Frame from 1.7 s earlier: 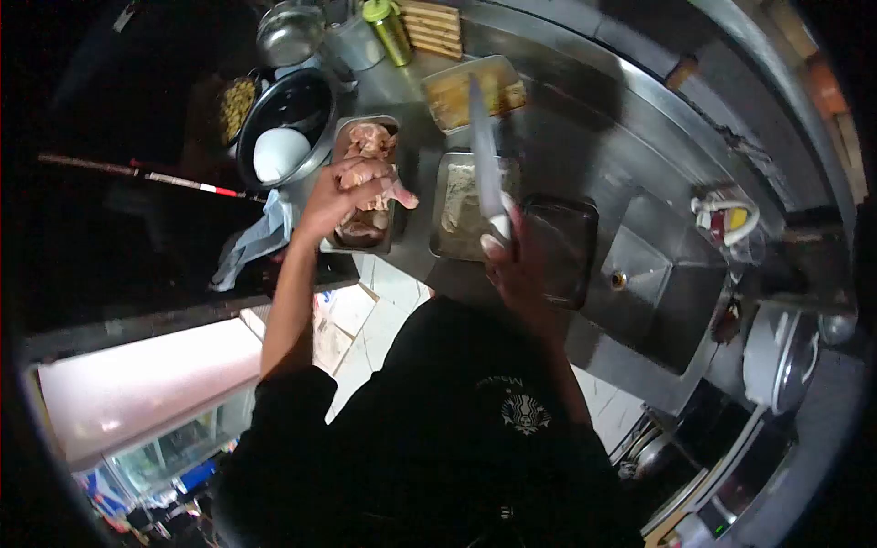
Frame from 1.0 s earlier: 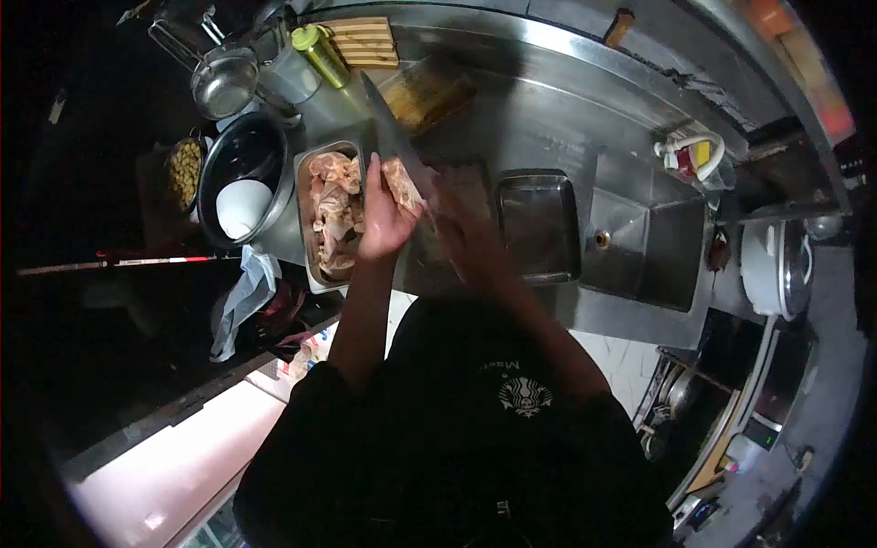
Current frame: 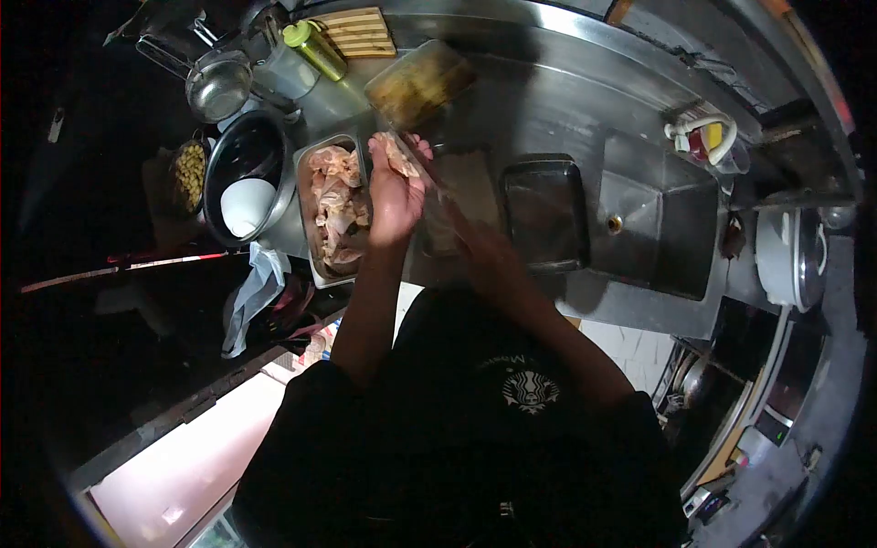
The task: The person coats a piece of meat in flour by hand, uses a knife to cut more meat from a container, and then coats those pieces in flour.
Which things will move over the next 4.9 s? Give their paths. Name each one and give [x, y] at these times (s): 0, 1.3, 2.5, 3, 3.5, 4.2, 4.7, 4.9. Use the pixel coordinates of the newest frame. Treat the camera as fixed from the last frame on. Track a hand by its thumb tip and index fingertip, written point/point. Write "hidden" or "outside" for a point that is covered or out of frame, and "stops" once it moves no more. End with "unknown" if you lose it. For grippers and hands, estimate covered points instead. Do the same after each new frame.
large white-handled kitchen knife: [422, 171] [440, 179] [420, 149] [418, 143] [464, 156] [464, 145] [432, 161] [441, 162]
raw chicken drumstick: [400, 156] [410, 151] [404, 153] [400, 147] [400, 144] [398, 162] [418, 184] [418, 182]
left hand: [367, 141]/[403, 134] [378, 136]/[399, 125] [380, 133]/[396, 122] [378, 127]/[386, 122] [363, 123]/[388, 110] [367, 133]/[397, 136] [395, 160]/[431, 157] [404, 151]/[443, 154]
right hand: [459, 246]/[452, 201] [473, 254]/[467, 206] [451, 221]/[446, 181] [444, 210]/[442, 173] [499, 246]/[503, 201] [484, 225]/[493, 181] [468, 239]/[469, 198] [473, 233]/[475, 192]

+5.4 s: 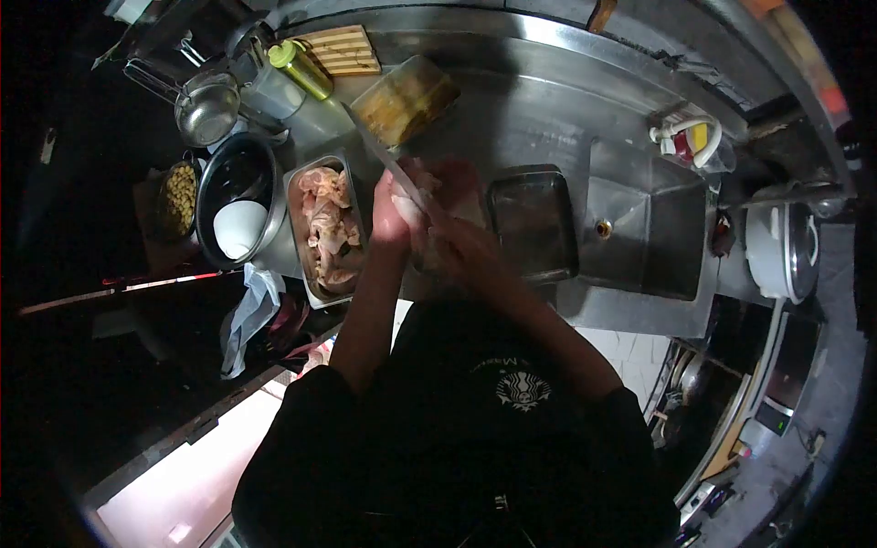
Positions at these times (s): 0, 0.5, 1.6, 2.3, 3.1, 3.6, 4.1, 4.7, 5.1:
large white-handled kitchen knife: [403, 178] [420, 193] [436, 191] [455, 178] [521, 123] [500, 122] stops
raw chicken drumstick: [410, 201] [411, 197] [408, 187] [422, 189] [414, 253] [453, 238] [440, 226] [413, 221] [413, 221]
left hand: [394, 165]/[413, 166] [397, 154]/[422, 158] [400, 144]/[420, 148] [412, 153]/[446, 152] [392, 225]/[408, 230] [445, 226]/[443, 213] [428, 241]/[429, 216] [327, 269]/[324, 251] [328, 282]/[330, 267]
right hand: [437, 247]/[431, 230] [464, 268]/[455, 226] [468, 276]/[466, 230] [484, 272]/[482, 235] [523, 138]/[525, 124] [454, 242]/[454, 222] [461, 216]/[454, 207] [475, 232]/[470, 215] [476, 245]/[478, 222]

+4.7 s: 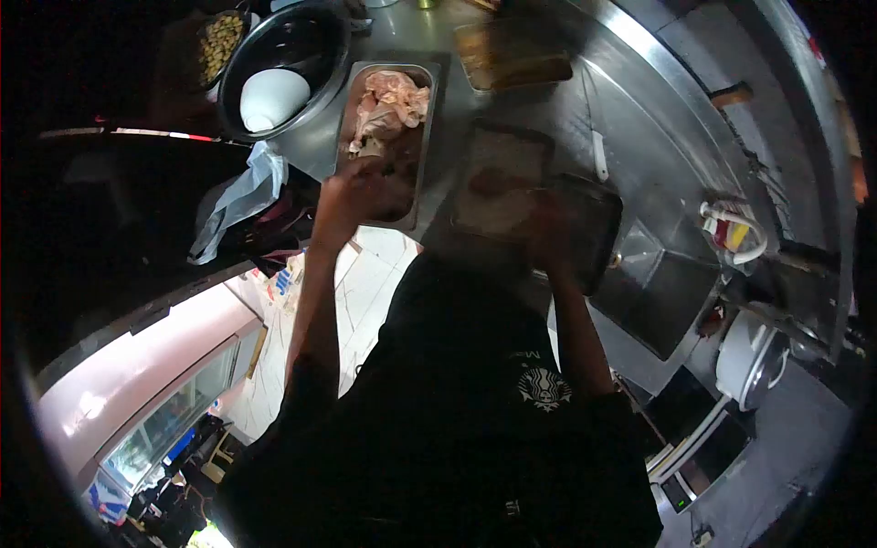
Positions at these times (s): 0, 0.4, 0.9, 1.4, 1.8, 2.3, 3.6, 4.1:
large white-handled kitchen knife: [595, 121] [595, 121] [593, 120] [604, 122] [583, 169] [494, 138] [458, 103] [468, 101]
raw chicken drumstick: hidden hidden [374, 193] [381, 151] [340, 119] [418, 123] [447, 121] [462, 126]
left hand: [373, 187]/[378, 166] [363, 200]/[372, 185] [371, 202]/[370, 169] [366, 164]/[376, 145] [330, 115]/[340, 108] [386, 88]/[428, 90] [420, 92]/[457, 88] [442, 106]/[474, 105]
right hand: [530, 215]/[533, 197] [530, 229]/[542, 209] [601, 155]/[605, 148] [599, 147]/[606, 151] [563, 226]/[570, 223] [513, 229]/[522, 197] [491, 211]/[496, 154] [495, 196]/[507, 141]

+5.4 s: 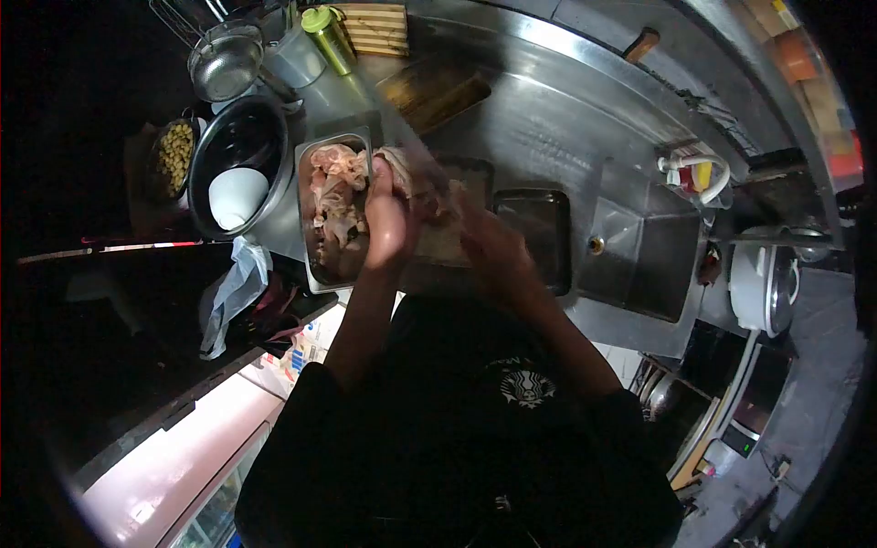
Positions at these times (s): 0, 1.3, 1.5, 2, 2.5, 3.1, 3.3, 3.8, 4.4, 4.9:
large white-handled kitchen knife: [426, 164] [452, 192] [433, 132] [439, 143] [446, 168] [423, 185] [382, 180] [409, 196] [419, 198] [416, 201]
raw chicken drumstick: [397, 171] [399, 163] [413, 161] [410, 160] [397, 154] [388, 194] [387, 207] [396, 207] [404, 207] [393, 207]
left hand: [374, 161]/[408, 150] [387, 156]/[412, 150] [453, 177]/[435, 151] [424, 149]/[440, 145] [365, 142]/[392, 131] [365, 152]/[391, 150] [374, 152]/[386, 152] [392, 147]/[407, 144] [405, 164]/[410, 169] [393, 156]/[407, 163]
right hand: [463, 236]/[456, 188] [480, 267]/[481, 221] [467, 233]/[474, 184] [472, 240]/[477, 189] [487, 258]/[490, 218] [480, 274]/[477, 236] [455, 270]/[444, 225] [483, 278]/[470, 235] stops

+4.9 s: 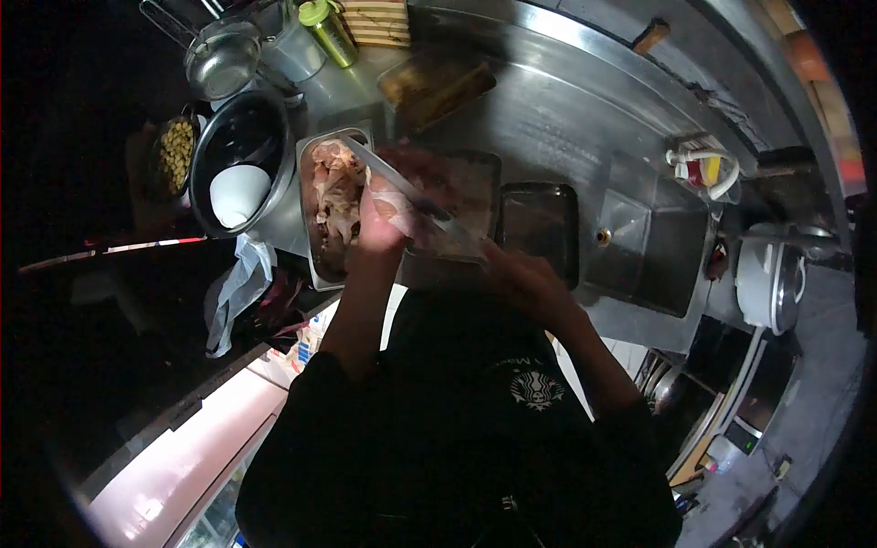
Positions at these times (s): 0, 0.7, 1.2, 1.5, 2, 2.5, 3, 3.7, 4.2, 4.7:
large white-handled kitchen knife: [419, 200] [596, 195] [596, 225] [589, 216] [529, 201] [531, 208] [557, 215] [548, 194] [494, 161] [473, 155]
raw chicken drumstick: [396, 204] [423, 204] [465, 216] [455, 230] stops
raw skin-on chicken thigh: hidden hidden hidden hidden hidden hidden [356, 255] [333, 234] [414, 166] [444, 142]
left hand: [395, 154]/[409, 161] [414, 170]/[428, 185] [479, 220]/[490, 205] [374, 200]/[367, 192] [354, 245]/[359, 226] [362, 247]/[371, 214] [374, 262]/[375, 249] [318, 210]/[336, 197] [384, 151]/[413, 145] [424, 130]/[443, 129]
right hand: [492, 281]/[481, 240] [591, 265]/[611, 238] [587, 291]/[601, 263] [585, 283]/[597, 256] [547, 269]/[549, 237] [549, 276]/[553, 243] [567, 283]/[575, 254] [558, 269]/[569, 238] [516, 251]/[523, 209] [502, 239]/[511, 196]

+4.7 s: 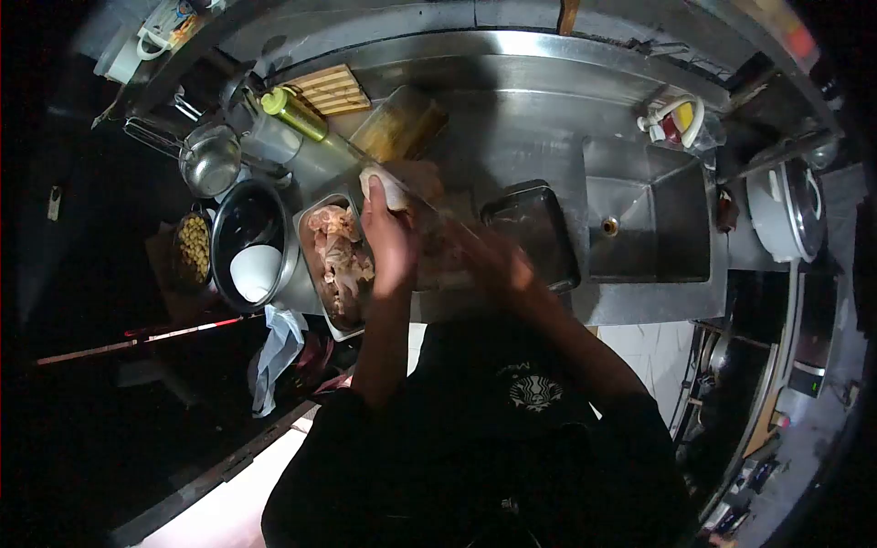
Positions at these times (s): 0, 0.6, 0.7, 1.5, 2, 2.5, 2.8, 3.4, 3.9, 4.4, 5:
large white-handled kitchen knife: [408, 190] [396, 185] [412, 206] [420, 199] [408, 183] [427, 199] [415, 183] [442, 198] [427, 215] [433, 213] [454, 227]
raw skin-on chicken thigh: [392, 186] [384, 185] [377, 185] [400, 197] [400, 195] [399, 194] [400, 194] [412, 202] [418, 207] [442, 211] [430, 208]
left hand: [370, 181]/[390, 175] [358, 187]/[377, 179] [351, 186]/[369, 178] [382, 194]/[401, 189] [384, 194]/[400, 188] [386, 193]/[403, 189] [380, 189]/[404, 186] [414, 215]/[420, 200] [430, 248]/[433, 218] [451, 247]/[458, 226] [447, 238]/[448, 214]
right hand: [461, 255]/[447, 215] [457, 261]/[443, 220] [469, 278]/[460, 238] [463, 266]/[454, 226] [471, 267]/[457, 220] [483, 279]/[472, 238] [471, 265]/[465, 220] [511, 272]/[497, 234] [501, 274]/[479, 237] [508, 281]/[489, 243] [533, 295]/[523, 264]

